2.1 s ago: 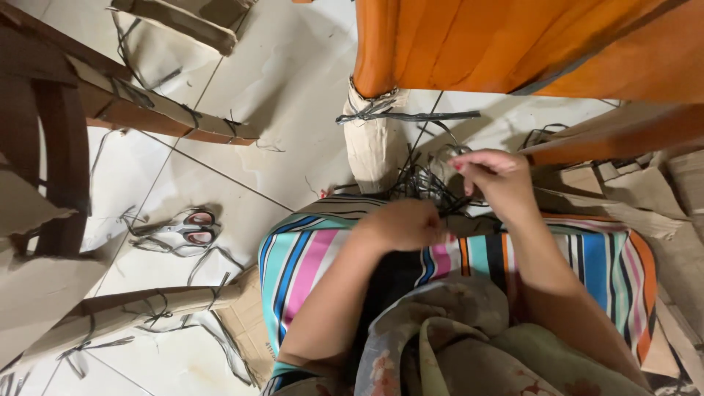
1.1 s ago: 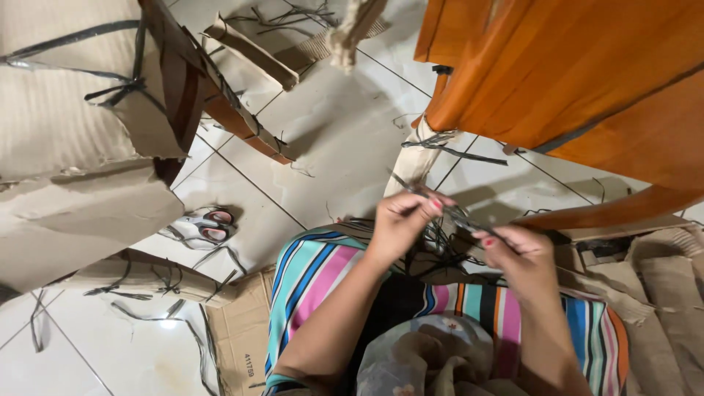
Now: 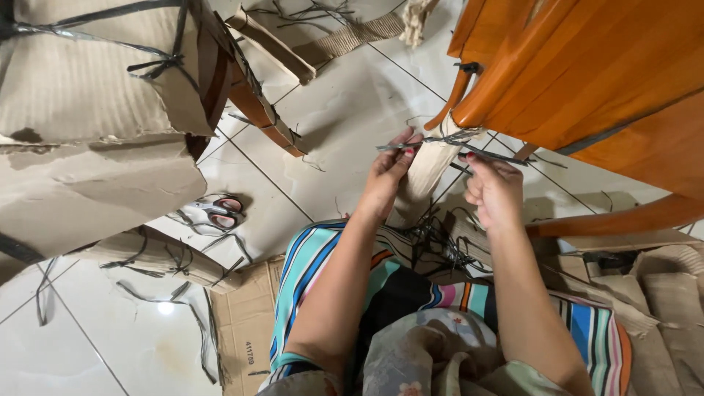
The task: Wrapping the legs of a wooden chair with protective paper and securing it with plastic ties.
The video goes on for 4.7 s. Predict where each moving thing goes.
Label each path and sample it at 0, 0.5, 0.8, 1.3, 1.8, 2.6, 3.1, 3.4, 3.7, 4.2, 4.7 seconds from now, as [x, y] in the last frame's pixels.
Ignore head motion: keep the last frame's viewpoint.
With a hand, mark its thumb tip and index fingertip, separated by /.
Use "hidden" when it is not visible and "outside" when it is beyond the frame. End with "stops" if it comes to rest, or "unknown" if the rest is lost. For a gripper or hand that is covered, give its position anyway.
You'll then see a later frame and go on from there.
black plastic tie: [429, 152] [406, 151] [427, 177] [438, 197] [426, 202] [424, 180] [424, 185] [426, 188] [424, 186] [421, 191] [429, 181]
left hand: [412, 153]/[411, 131] [369, 148]/[379, 144] [419, 185]/[418, 174] [432, 190]/[433, 186] [427, 201]/[438, 198] [426, 187]/[413, 173] [416, 198]/[410, 175] [434, 206]/[435, 200] [420, 202]/[421, 197] [408, 199]/[411, 199] [395, 184]/[395, 181]
right hand: [469, 154]/[465, 161] [456, 171]/[453, 166] [460, 189]/[453, 180] [437, 218]/[432, 212] [429, 214]/[427, 210] [441, 193]/[427, 195] [437, 194]/[433, 196] [435, 195]/[430, 194] [430, 197]/[427, 194] [431, 192]/[428, 191] [470, 170]/[461, 175]

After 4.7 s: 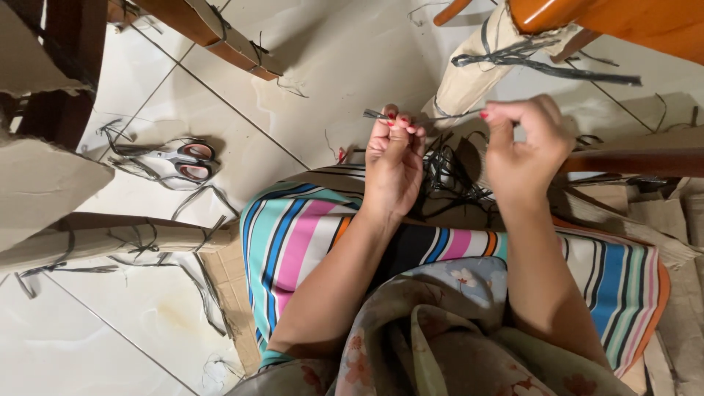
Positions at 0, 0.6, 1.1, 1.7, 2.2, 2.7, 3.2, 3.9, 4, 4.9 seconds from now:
black plastic tie: [440, 117] [443, 113] [454, 111] [466, 123] [459, 123] [455, 117] [452, 116] [454, 118] [453, 118] [459, 117]
left hand: [394, 122]/[394, 117] [411, 129]/[404, 119] [462, 139]/[460, 131] [461, 134]/[461, 136] [456, 133]/[463, 125] [454, 140]/[458, 132] [446, 137]/[430, 106] [447, 128]/[436, 117] [444, 126]/[432, 123] [458, 128]/[451, 125]
right hand: [499, 99]/[487, 108] [481, 86]/[484, 86] [494, 100]/[500, 103] [459, 145]/[463, 144] [474, 121]/[470, 121] [471, 115]/[468, 118] [464, 118]/[459, 118] [459, 132]/[459, 121] [460, 132]/[461, 120] [468, 118]/[468, 113]

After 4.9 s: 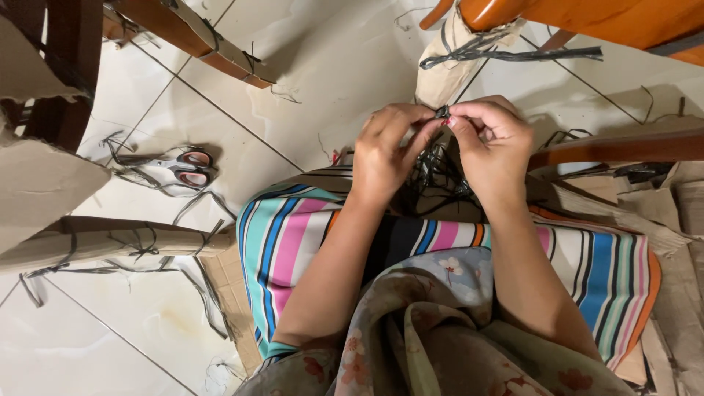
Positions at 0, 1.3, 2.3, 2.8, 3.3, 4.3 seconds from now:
black plastic tie: [441, 112] [424, 118] stops
tangled bundle of black plastic ties: [437, 173] [440, 168] [425, 163] [433, 174] [426, 177] [429, 193]
left hand: [439, 122]/[432, 119] [419, 202]/[416, 188] [413, 205]/[402, 200] [379, 139]/[379, 119] [396, 211]/[388, 191] [423, 252]/[411, 248]
right hand: [450, 113]/[449, 108] [469, 190]/[463, 178] [444, 147]/[446, 142] [472, 124]/[458, 113] [462, 175]/[459, 166] [399, 271]/[430, 275]

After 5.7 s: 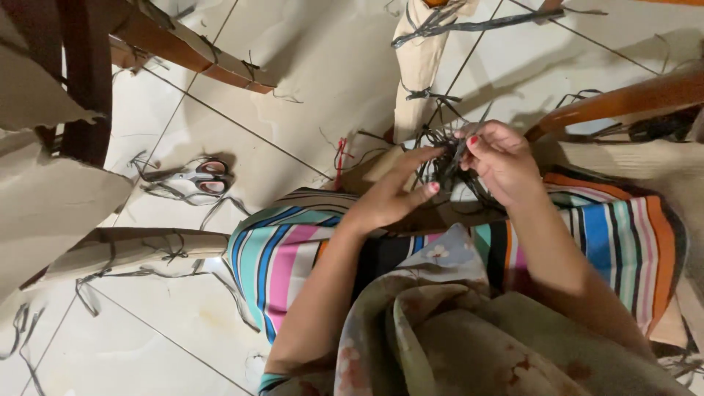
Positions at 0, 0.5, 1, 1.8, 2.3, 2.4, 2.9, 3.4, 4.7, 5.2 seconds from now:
black plastic tie: [466, 143] [488, 151] hidden hidden [501, 108] [478, 128] [500, 133] [446, 145] hidden [471, 117]
tangled bundle of black plastic ties: [449, 165] [457, 159] [447, 166] [441, 168] [451, 170] [462, 167] [468, 174] [455, 164] [457, 179] [441, 178]
left hand: [437, 187]/[443, 149] [447, 184]/[451, 184] [440, 195]/[440, 181] [456, 225]/[456, 225] [438, 209]/[431, 210] [447, 185]/[437, 153] [476, 180]/[465, 194] [439, 155]/[452, 167] [434, 211]/[443, 183] [394, 165]/[391, 149]
right hand: [467, 138]/[469, 137] [512, 113]/[516, 113] [489, 185]/[495, 182] [438, 155]/[442, 152] [501, 110]/[508, 106] [485, 122]/[494, 116] [521, 106]/[522, 103] [507, 122]/[527, 106] [515, 225]/[537, 206] [499, 124]/[492, 113]

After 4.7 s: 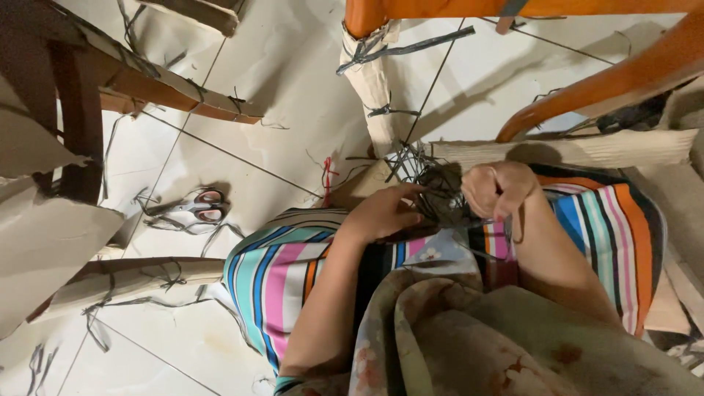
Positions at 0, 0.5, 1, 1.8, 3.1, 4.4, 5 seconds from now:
black plastic tie: hidden [442, 126] [449, 92] [426, 139] [387, 156] [385, 147] [379, 139]
tangled bundle of black plastic ties: [431, 185] [401, 188] stops
left hand: [417, 218]/[424, 190] [376, 178]/[373, 163] [371, 167]/[370, 158] [350, 150]/[343, 128] [368, 177]/[365, 171] [383, 161]/[391, 150] [384, 144]/[369, 141]
right hand: [494, 224]/[513, 203] [470, 130]/[461, 120] [454, 111]/[445, 98] [429, 92]/[423, 83] [405, 138]/[406, 134] [401, 156]/[387, 149] [393, 156]/[382, 159]

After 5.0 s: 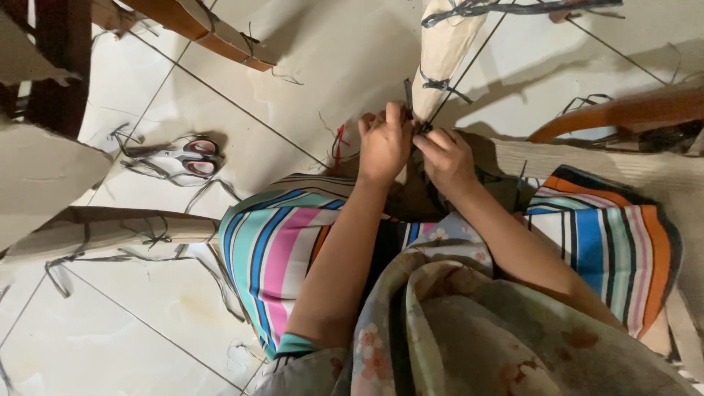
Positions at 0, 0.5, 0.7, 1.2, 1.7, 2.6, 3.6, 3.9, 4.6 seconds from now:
black plastic tie: [412, 116] [415, 122] [413, 124] [401, 136] [410, 127] [426, 122] [426, 126] [423, 123] [420, 122]
left hand: [415, 122]/[400, 115] [411, 119]/[396, 102] [397, 128]/[396, 126] [385, 136]/[389, 135] [362, 129]/[361, 128] [417, 127]/[415, 128] stops
right hand: [425, 137]/[413, 139] [428, 135]/[422, 133] [422, 139]/[421, 133] [415, 143]/[413, 136] [443, 113]/[441, 108] [443, 133]/[437, 125] [432, 136]/[430, 129] [431, 127]/[428, 122] [423, 126]/[435, 113]

